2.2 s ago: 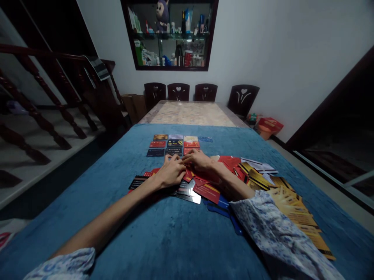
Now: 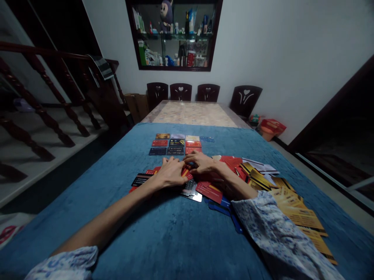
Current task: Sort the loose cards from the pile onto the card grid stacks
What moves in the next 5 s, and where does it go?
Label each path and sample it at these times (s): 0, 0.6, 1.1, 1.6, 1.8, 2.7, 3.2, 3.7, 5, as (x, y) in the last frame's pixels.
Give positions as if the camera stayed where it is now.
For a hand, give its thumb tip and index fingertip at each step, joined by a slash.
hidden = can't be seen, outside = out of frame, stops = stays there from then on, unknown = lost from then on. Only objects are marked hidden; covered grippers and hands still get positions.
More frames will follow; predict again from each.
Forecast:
red card with white text: hidden (182, 167) (183, 168) (182, 164) (181, 161) (180, 157) (179, 157) (179, 154) (168, 150)
left hand: (189, 176)/(184, 171) (185, 171)/(177, 173) (182, 175)/(177, 175) (177, 163)/(174, 171) (174, 160)/(174, 167) (170, 160)/(176, 154) (169, 159)/(175, 152) (170, 160)/(175, 149) (160, 155)/(166, 146)
right hand: (191, 173)/(182, 168) (185, 173)/(181, 167) (185, 174)/(182, 168) (188, 164)/(182, 165) (188, 161)/(183, 161) (189, 160)/(184, 153) (188, 161)/(182, 152) (188, 160)/(183, 149) (177, 155)/(174, 146)

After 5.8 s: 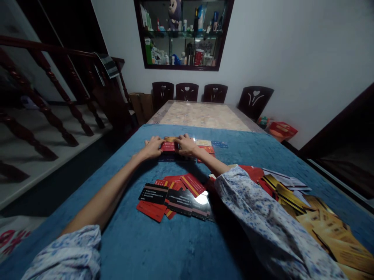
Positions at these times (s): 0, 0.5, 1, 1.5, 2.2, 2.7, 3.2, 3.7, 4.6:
left hand: (160, 150)/(166, 145) (161, 150)/(167, 145) (161, 151)/(166, 146) (161, 151)/(166, 145) (162, 151)/(165, 148) (163, 147)/(164, 146) (166, 143)/(167, 144) (178, 152)/(181, 155) (182, 185)/(194, 179)
right hand: (177, 151)/(175, 145) (176, 150)/(175, 146) (176, 151)/(176, 148) (175, 149)/(172, 147) (175, 150)/(172, 148) (174, 149)/(171, 146) (189, 153)/(186, 152) (197, 165)/(194, 163) (191, 192)/(193, 178)

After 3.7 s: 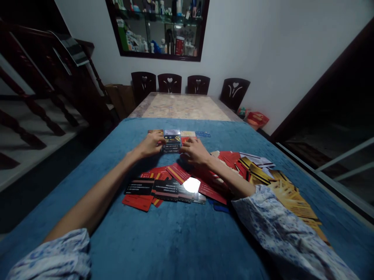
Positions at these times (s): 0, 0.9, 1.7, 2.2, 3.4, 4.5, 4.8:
red card with yellow stripe: (178, 173) (176, 172) (174, 169) (174, 162) (175, 157) (175, 155) (176, 154)
left hand: (162, 145)/(166, 147) (168, 175)/(179, 169) (169, 170)/(170, 165) (167, 162)/(170, 165) (166, 156)/(169, 155) (168, 162)/(171, 152) (167, 161)/(172, 152)
right hand: (182, 156)/(179, 154) (176, 181)/(179, 168) (177, 177)/(181, 170) (183, 165)/(179, 164) (184, 161)/(179, 153) (186, 158)/(181, 148) (184, 160)/(181, 148)

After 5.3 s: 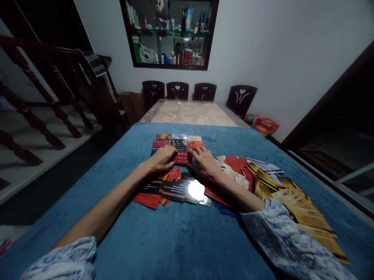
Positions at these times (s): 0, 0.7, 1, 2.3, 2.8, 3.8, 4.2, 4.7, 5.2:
red card with yellow stripe: (182, 158) (171, 149) (164, 144) (159, 144) stops
left hand: (173, 162)/(176, 156) (164, 153)/(167, 149) (159, 150)/(162, 146) (154, 147)/(158, 144) (155, 147)/(158, 145) (155, 144)/(159, 145) (153, 144)/(156, 144) (148, 155)/(150, 157) (142, 168)/(146, 171)
right hand: (189, 164)/(188, 153) (179, 153)/(179, 147) (173, 148)/(172, 144) (166, 147)/(166, 144) (166, 147)/(165, 144) (164, 146)/(164, 144) (166, 147)/(164, 145) (169, 154)/(168, 155) (159, 172)/(157, 170)

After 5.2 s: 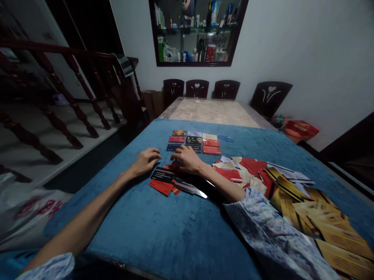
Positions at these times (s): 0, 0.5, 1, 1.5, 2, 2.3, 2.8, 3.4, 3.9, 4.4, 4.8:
black card with white text: (162, 176) (160, 174) (162, 173) (165, 169) (167, 161) (168, 160) (169, 155) (169, 153) (169, 158) stops
left hand: (159, 159)/(161, 161) (158, 178)/(159, 170) (160, 179)/(163, 170) (159, 169)/(161, 170) (158, 162)/(160, 163) (159, 162)/(162, 162) (160, 160)/(164, 159) (162, 159)/(165, 157) (164, 159)/(168, 156) (161, 161)/(166, 153) (162, 161)/(167, 151)
right hand: (173, 163)/(171, 162) (165, 182)/(167, 171) (168, 179)/(167, 170) (171, 174)/(169, 167) (176, 163)/(174, 163) (176, 164)/(176, 164) (176, 157)/(174, 157) (174, 152)/(172, 150) (172, 156)/(171, 155) (178, 159)/(173, 151) (179, 160)/(173, 150)

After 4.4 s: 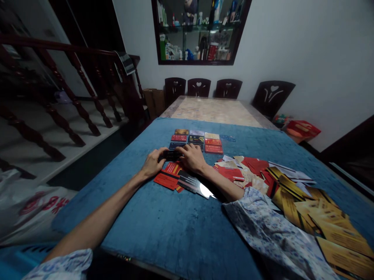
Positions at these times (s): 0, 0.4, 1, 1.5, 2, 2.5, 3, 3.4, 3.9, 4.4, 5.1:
black card with white text: (172, 156) (171, 154) (173, 153) (181, 146) (192, 142) (194, 144) (194, 144) (194, 143) (195, 142) (195, 142) (194, 146)
left hand: (164, 159)/(169, 151) (164, 159)/(169, 150) (166, 159)/(170, 147) (173, 151)/(178, 142) (184, 149)/(189, 141) (186, 150)/(190, 143) (187, 150)/(192, 142) (187, 150)/(192, 146) (188, 150)/(191, 146) (190, 147)/(192, 146) (179, 151)/(180, 153)
right hand: (180, 157)/(175, 150) (182, 158)/(175, 148) (180, 158)/(179, 147) (188, 153)/(187, 142) (198, 150)/(197, 141) (200, 152)/(199, 145) (201, 152)/(199, 145) (200, 152)/(198, 146) (200, 152)/(198, 146) (199, 149)/(198, 144) (191, 150)/(188, 150)

